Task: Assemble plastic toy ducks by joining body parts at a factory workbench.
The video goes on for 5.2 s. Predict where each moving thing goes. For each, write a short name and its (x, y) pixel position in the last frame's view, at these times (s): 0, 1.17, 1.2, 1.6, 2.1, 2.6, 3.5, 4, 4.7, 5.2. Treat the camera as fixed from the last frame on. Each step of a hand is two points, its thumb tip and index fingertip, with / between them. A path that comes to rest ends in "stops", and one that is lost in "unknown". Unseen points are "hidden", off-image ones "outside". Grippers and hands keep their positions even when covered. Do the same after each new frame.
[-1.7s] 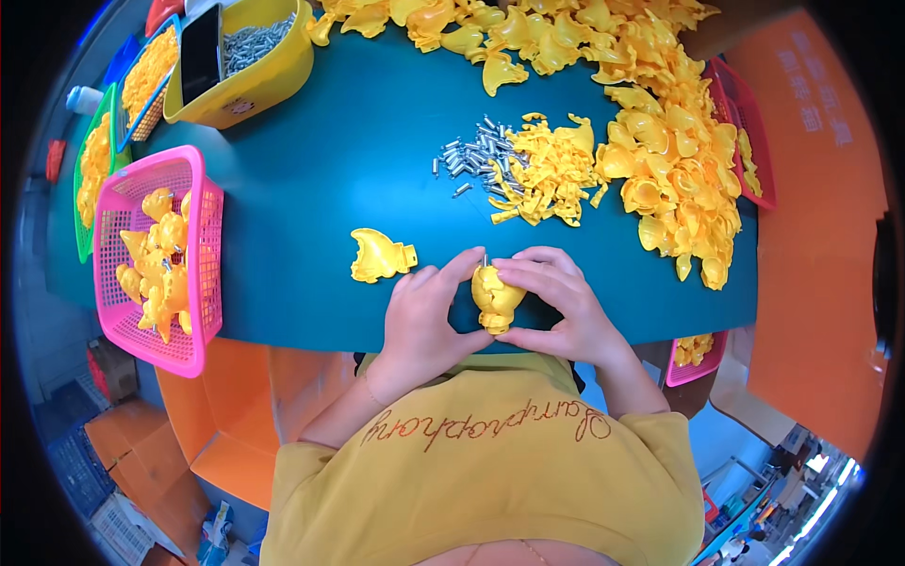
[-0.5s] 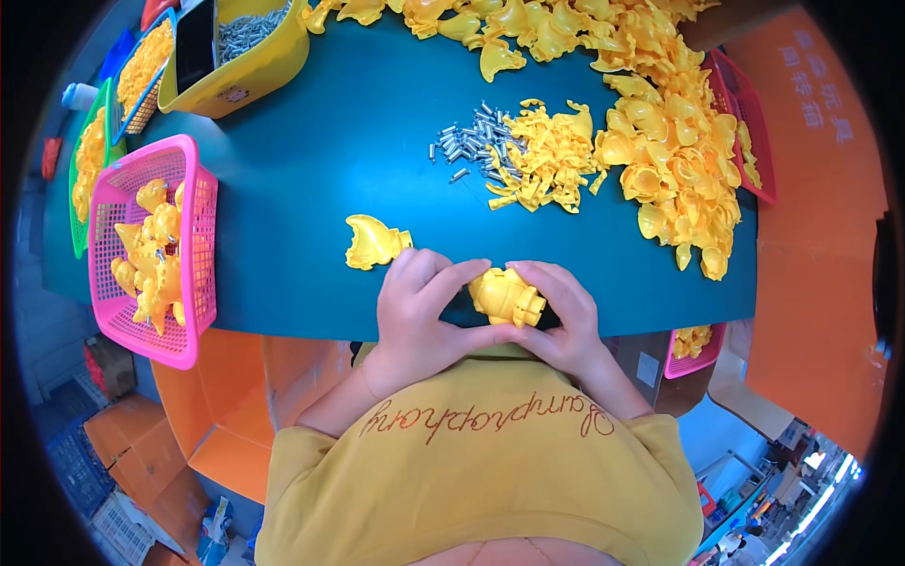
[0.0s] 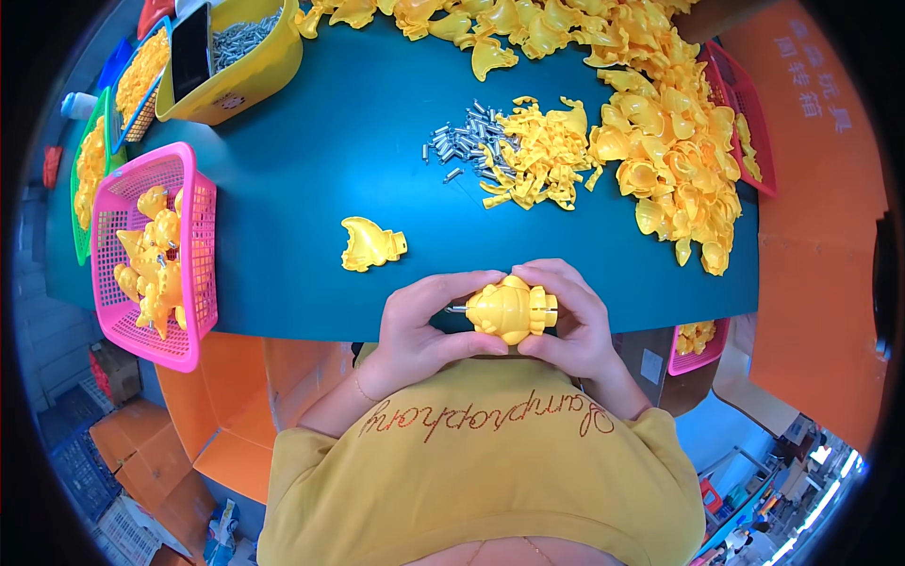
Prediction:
yellow duck body half with metal spring: (506, 317) (506, 318) (506, 318) (503, 309) (496, 294) (486, 267) (495, 294) (492, 290) stops
yellow duck body half shell: (512, 297) (517, 300) (517, 300) (513, 289) (509, 279) (502, 264) (517, 294) (515, 290) stops
yellow ribbed duck belly piece: (491, 310) (497, 310) (497, 309) (488, 294) (488, 279) (494, 282) (504, 285) (498, 280) stops
left hand: (498, 354)/(489, 277) (483, 338)/(492, 279) (483, 339)/(492, 281) (470, 326)/(483, 265) (495, 331)/(471, 251) (501, 317)/(479, 233) (485, 326)/(506, 256) (494, 329)/(493, 254) (490, 325)/(486, 245) (492, 329)/(491, 246)
right hand: (505, 358)/(512, 273) (492, 358)/(507, 280) (493, 359)/(508, 280) (502, 350)/(527, 273) (497, 329)/(523, 281) (492, 311)/(505, 285) (512, 327)/(506, 257) (521, 327)/(498, 254) (517, 327)/(504, 242) (516, 325)/(502, 247)

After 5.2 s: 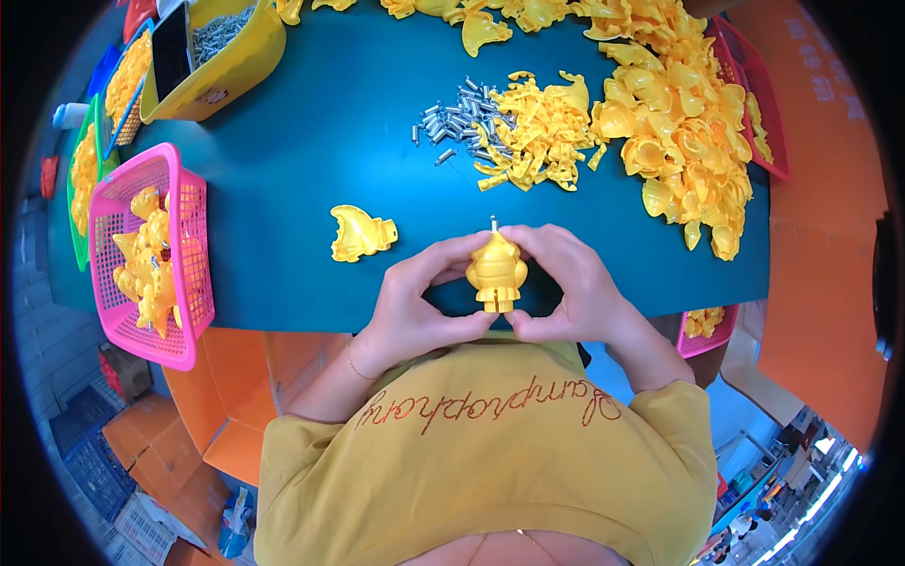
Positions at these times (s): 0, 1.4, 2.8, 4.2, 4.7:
left hand: (490, 317)/(488, 231) (492, 310)/(491, 221) (505, 316)/(485, 222) (518, 328)/(488, 229) (519, 328)/(495, 233)
right hand: (517, 313)/(499, 231) (511, 305)/(496, 228) (527, 318)/(514, 226) (532, 325)/(519, 238) (535, 324)/(521, 239)

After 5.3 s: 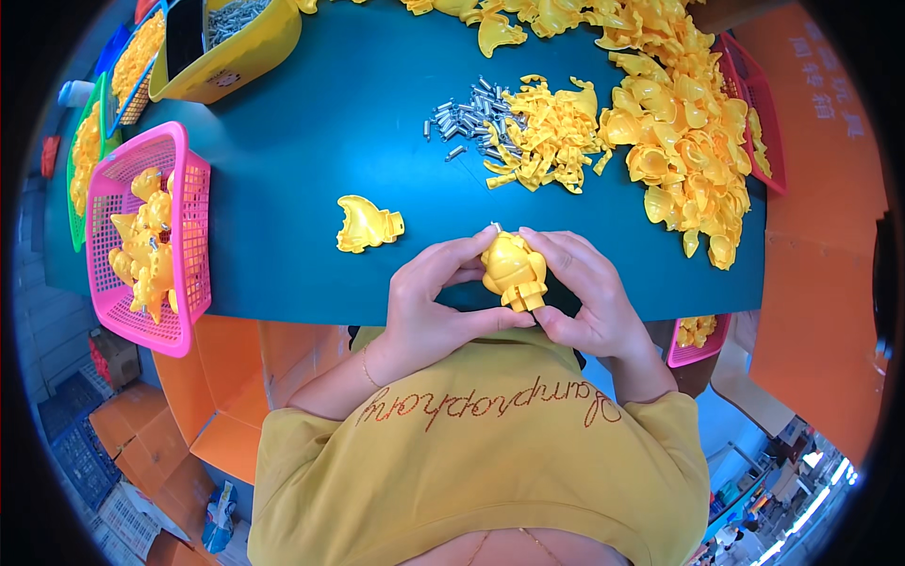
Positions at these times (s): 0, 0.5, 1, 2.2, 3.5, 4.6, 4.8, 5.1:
yellow duck body half with metal spring: (503, 272) (505, 270) (494, 272) (487, 256) (503, 296) (486, 256) stops
yellow duck body half shell: (527, 267) (530, 266) (543, 252) (530, 294) stops
yellow ribbed duck belly piece: (508, 259) (506, 256) (494, 264) (575, 251) hidden hidden hidden hidden
yellow ribbed duck belly piece: hidden hidden hidden hidden hidden hidden (635, 203) (557, 232)
left hand: (520, 322)/(494, 225) (518, 325)/(493, 225) (504, 321)/(484, 231) (493, 299)/(475, 224) (500, 336)/(502, 243) (490, 312)/(472, 218) (488, 309)/(468, 217) (488, 304)/(470, 215)
right hand: (534, 315)/(520, 230) (531, 315)/(528, 229) (559, 293)/(560, 220) (572, 256)/(581, 258) (501, 272)/(495, 231) (665, 225)/(662, 211) (643, 227)/(644, 217) (569, 252)/(566, 236)

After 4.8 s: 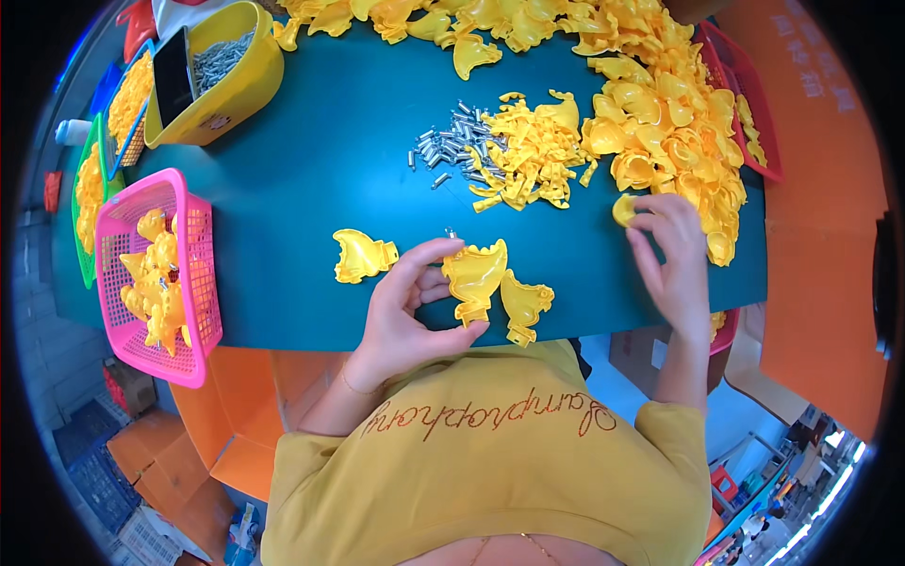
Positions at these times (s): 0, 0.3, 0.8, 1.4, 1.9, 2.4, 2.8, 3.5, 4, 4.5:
yellow duck body half shell: (525, 306) (525, 306) (525, 306) (525, 306) (525, 306) (525, 306) (525, 306) (525, 306) (525, 306) (558, 284)
yellow ribbed duck belly piece: (625, 211) (549, 247) (481, 267) (481, 273) (480, 271) (477, 279) stops
left hand: (483, 329)/(458, 242) (484, 324)/(460, 239) (494, 319)/(459, 231) (499, 315)/(469, 241) (496, 309)/(470, 244) (486, 315)/(470, 253) (489, 328)/(470, 250) (483, 329)/(472, 256) (481, 325)/(480, 257) (480, 320)/(477, 253)
right hand: (635, 233)/(635, 223) (563, 266)/(558, 250) (494, 295)/(491, 280) (495, 300)/(494, 286) (488, 294)/(492, 282) (494, 286)/(501, 273) (491, 272)/(486, 245) (485, 276)/(473, 252) (552, 327)/(541, 310) (576, 282)/(552, 276)

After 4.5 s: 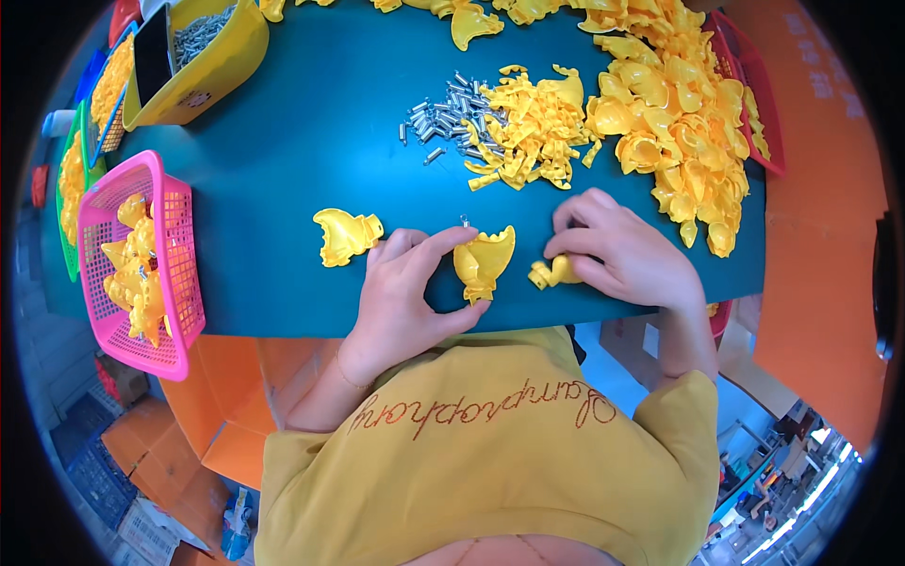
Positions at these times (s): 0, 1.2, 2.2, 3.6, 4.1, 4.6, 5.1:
yellow duck body half with metal spring: (484, 262) (482, 269) (482, 267) (499, 312) (489, 318) (495, 326) (466, 308)
yellow duck body half shell: (559, 270) (488, 265) (484, 261) (507, 295) (495, 298) (502, 304) (481, 293)
yellow ribbed duck belly piece: (470, 262) (474, 263) (473, 258) (481, 306) (474, 314) (475, 324) (451, 296)
left hand: (473, 305)/(472, 235) (473, 308)/(477, 231) (481, 304)/(476, 227) (499, 356)/(487, 267) (495, 370)/(474, 270) (498, 381)/(485, 257) (474, 340)/(467, 237)
right hand: (575, 267)/(550, 260) (510, 308)/(498, 255) (517, 301)/(496, 242) (503, 340)/(511, 262) (497, 335)/(506, 267) (500, 355)/(519, 284) (506, 346)/(513, 293)

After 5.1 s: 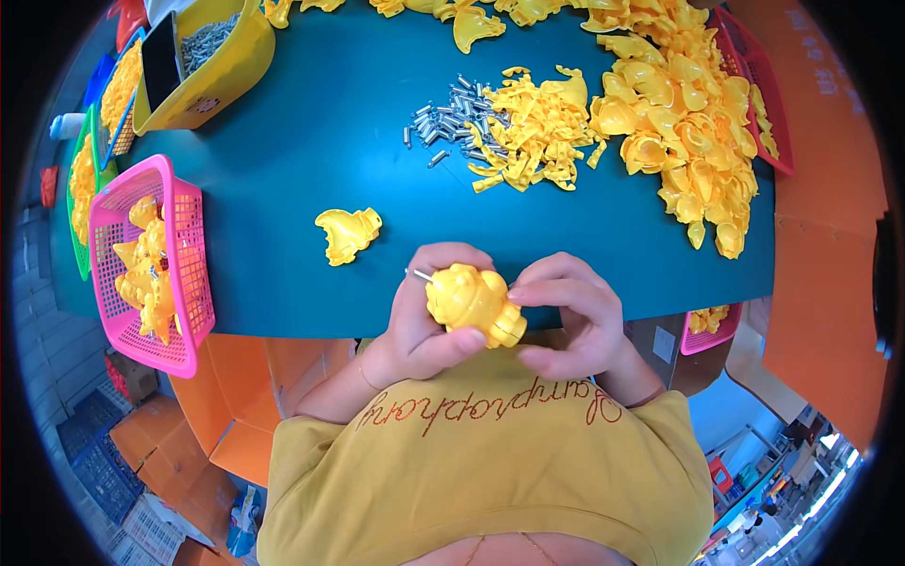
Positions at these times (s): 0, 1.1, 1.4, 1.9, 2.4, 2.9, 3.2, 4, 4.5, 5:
yellow duck body half with metal spring: (468, 310) (496, 300) (497, 298) (497, 298) (493, 282) (495, 283) (498, 282) (495, 294) (496, 286) (493, 269)
yellow duck body half shell: (481, 294) (517, 298) (519, 294) (522, 294) (565, 246) (567, 244) (567, 244) (567, 244) (567, 244) (563, 250)
yellow ribbed duck belly piece: (454, 297) (502, 290) (502, 289) (499, 290) (486, 281) (488, 292) (488, 293) (487, 298) (485, 290) (482, 271)
left hand: (475, 342)/(470, 239) (490, 335)/(507, 251) (496, 334)/(506, 257) (501, 334)/(500, 257) (498, 329)/(496, 246) (498, 325)/(499, 260) (496, 325)/(498, 259) (496, 337)/(491, 257) (496, 333)/(496, 256) (497, 319)/(480, 235)
right hand: (509, 348)/(515, 295) (517, 331)/(504, 263) (520, 339)/(514, 265) (520, 333)/(510, 269) (549, 291)/(564, 225) (500, 318)/(509, 310) (497, 319)/(511, 315) (500, 283)/(481, 240) (530, 292)/(527, 231) (552, 292)/(569, 237)

